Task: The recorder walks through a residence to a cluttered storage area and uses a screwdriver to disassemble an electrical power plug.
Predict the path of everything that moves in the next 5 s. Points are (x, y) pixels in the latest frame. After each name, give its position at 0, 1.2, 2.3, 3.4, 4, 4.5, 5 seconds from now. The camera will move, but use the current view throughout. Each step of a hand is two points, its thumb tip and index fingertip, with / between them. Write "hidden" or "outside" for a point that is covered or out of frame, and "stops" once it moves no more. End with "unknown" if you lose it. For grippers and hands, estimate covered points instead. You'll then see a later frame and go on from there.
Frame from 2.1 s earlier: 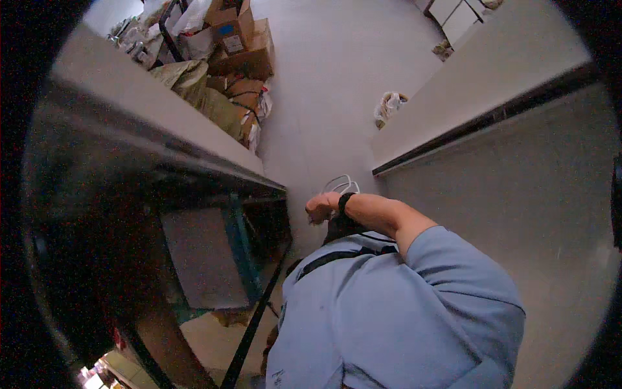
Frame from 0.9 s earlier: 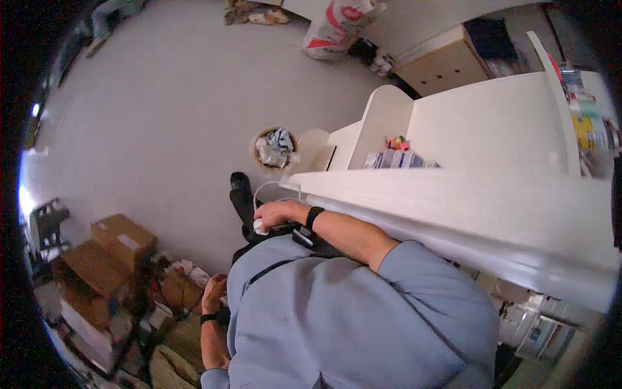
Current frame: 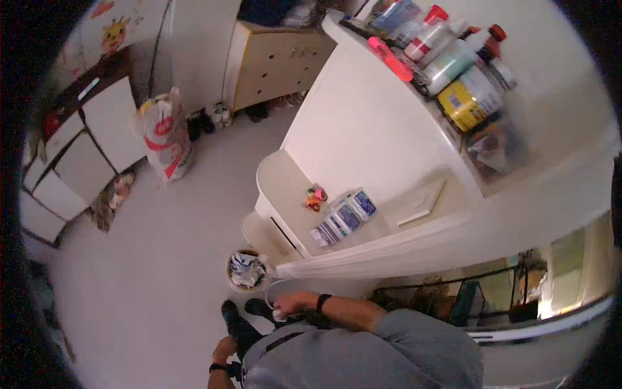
white power cord with plug: (275, 301) (299, 334) (325, 328) (412, 269) (428, 233) (423, 223) (464, 233)
left hand: (236, 343)/(235, 341) (233, 320)/(232, 323) (255, 320)/(251, 321) (412, 264)/(408, 264) (440, 229)/(435, 230) (436, 217)/(433, 219) (463, 219)/(462, 221)
right hand: (279, 318)/(278, 314) (298, 339)/(299, 333) (326, 321)/(329, 314) (419, 268)/(417, 261) (431, 237)/(428, 239) (430, 240)/(429, 243) (468, 241)/(465, 242)

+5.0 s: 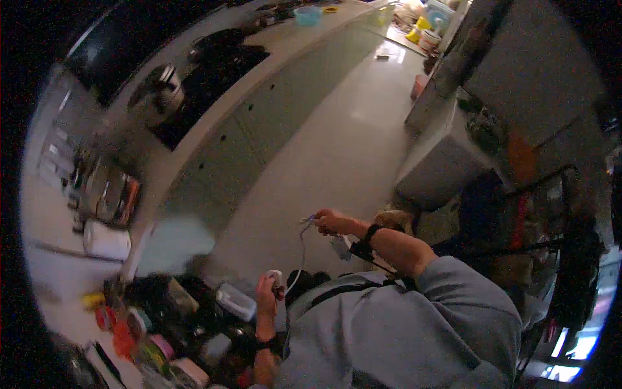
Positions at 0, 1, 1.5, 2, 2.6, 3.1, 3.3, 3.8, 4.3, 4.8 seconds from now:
white power cord with plug: (299, 255) (356, 75) (363, 44) (369, 26) (392, 15) (402, 6) (402, 6) outside outside outside
left hand: (269, 279)/(274, 277) (351, 53)/(352, 58) (356, 25)/(361, 28) (361, 12)/(365, 14) (388, 5)/(388, 7) outside/(400, 0) outside/(400, 0) outside outside outside
right hand: (312, 226)/(313, 225) (376, 86)/(376, 91) (373, 54)/(373, 58) (377, 36)/(376, 40) (398, 21)/(397, 23) (409, 13)/(408, 14) (408, 11)/(408, 12) (410, 1)/(409, 2) outside outside

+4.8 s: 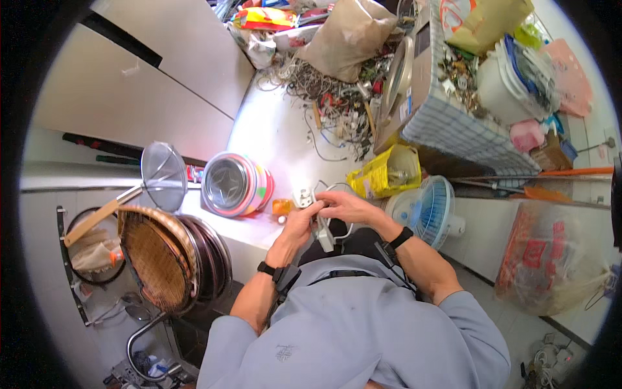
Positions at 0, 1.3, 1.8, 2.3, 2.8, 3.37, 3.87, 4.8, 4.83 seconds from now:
white power cord with plug: (317, 208) (243, 65) (229, 49) (240, 48) (241, 45) (275, 29) (300, 30) (285, 52) (283, 53)
beige woven sack of wires: (348, 39) (348, 39) (348, 39) (348, 39) (348, 39) (344, 39) (338, 50) (341, 65) (337, 64)
left hand: (321, 201)/(324, 199) (238, 60)/(241, 62) (230, 44)/(231, 46) (238, 46)/(237, 48) (240, 46)/(241, 47) (279, 29)/(276, 31) (302, 34)/(302, 33) (275, 56)/(276, 58) (276, 55)/(277, 57)
right hand: (323, 212)/(315, 199) (356, 105)/(359, 107) (331, 100)/(330, 102) (325, 78)/(327, 81) (349, 24)/(355, 22) (322, 30)/(322, 31) (298, 44)/(298, 45) (383, 58)/(381, 61) (383, 59)/(380, 61)

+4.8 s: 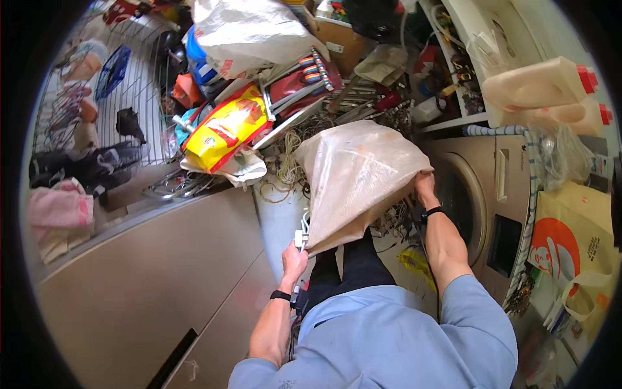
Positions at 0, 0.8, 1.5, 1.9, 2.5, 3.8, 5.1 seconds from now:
white power cord with plug: (302, 234) (230, 304) (283, 343) (288, 322) (268, 332) (250, 334) (228, 258)
beige woven sack of wires: (356, 177) (279, 198) (263, 279) (279, 280) (271, 286) (256, 269) (256, 269)
left hand: (302, 252)/(300, 244) (248, 313)/(247, 308) (291, 339)/(292, 340) (291, 318)/(293, 320) (273, 325)/(281, 331) (249, 329)/(254, 333) (219, 281)/(222, 281)
right hand: (418, 169)/(415, 172) (295, 109)/(299, 110) (223, 240)/(226, 234) (267, 270)/(265, 262) (281, 293)/(286, 271) (335, 190)/(337, 186) (316, 88)/(320, 81)

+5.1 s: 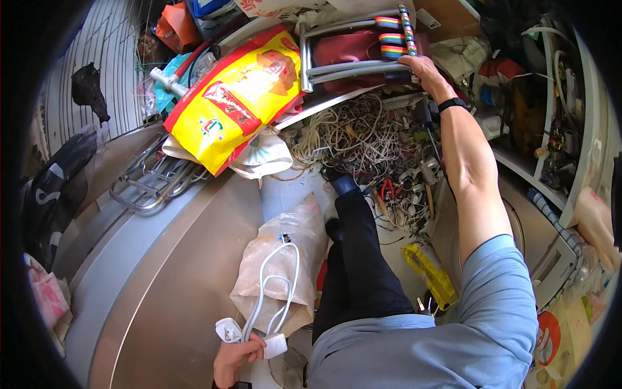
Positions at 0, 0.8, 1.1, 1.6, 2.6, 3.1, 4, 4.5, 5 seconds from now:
white power cord with plug: (260, 311) (318, 285) (333, 330) (377, 332) (403, 319) (386, 310) (380, 275) (378, 246) (370, 249)
rainbow-striped folding stool: (364, 49) (352, 290) (364, 345) (411, 347) (408, 342) (388, 329) (378, 272) (356, 283) (365, 278)
left hand: (258, 345)/(260, 345) (369, 293)/(360, 281) (375, 334)/(373, 326) (397, 339)/(400, 324) (393, 336)/(392, 328) (382, 331)/(381, 322) (379, 280)/(378, 279) (379, 248)/(378, 250) (372, 253)/(371, 254)
right hand: (398, 74)/(404, 63) (359, 292)/(381, 279) (358, 341)/(375, 326) (415, 340)/(416, 328) (423, 336)/(439, 332) (404, 318)/(405, 316) (388, 280)/(388, 276) (370, 283)/(369, 280) (376, 268)/(378, 259)

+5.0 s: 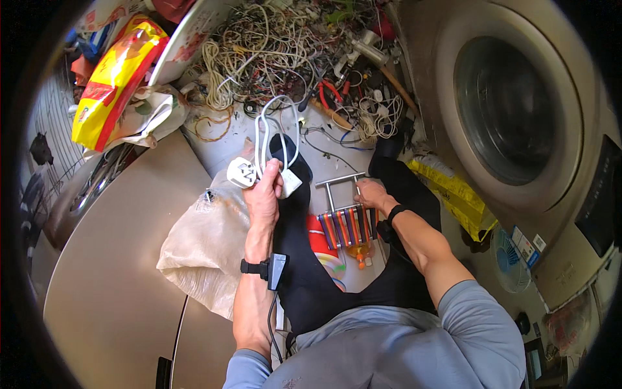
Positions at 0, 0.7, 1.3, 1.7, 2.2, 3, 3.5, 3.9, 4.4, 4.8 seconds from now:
white power cord with plug: (268, 156) (263, 110) (284, 96) (259, 131) (257, 160) (270, 143) (276, 143) (269, 166) (257, 147) (321, 160)
rainbow-striped folding stool: (346, 218) (346, 192) stops
thin dark gray wire: (328, 153) (333, 144) (327, 141) (328, 146) (351, 169) hidden hidden hidden hidden hidden
left hand: (275, 161)/(276, 164) (266, 110)/(273, 114) (288, 94)/(290, 91) (263, 118)/(269, 119) (235, 134)/(241, 137) (263, 128)/(266, 135) (273, 131)/(276, 136) (251, 138)/(256, 149) (249, 134)/(257, 134) (320, 151)/(320, 154)
right hand: (358, 200)/(360, 187) (350, 172)/(351, 172) (340, 155)/(340, 154) (351, 145)/(352, 146) (366, 148)/(369, 150) (362, 48)/(358, 43) outside (337, 104)/(338, 100) (308, 212)/(315, 201) (294, 230)/(297, 217)

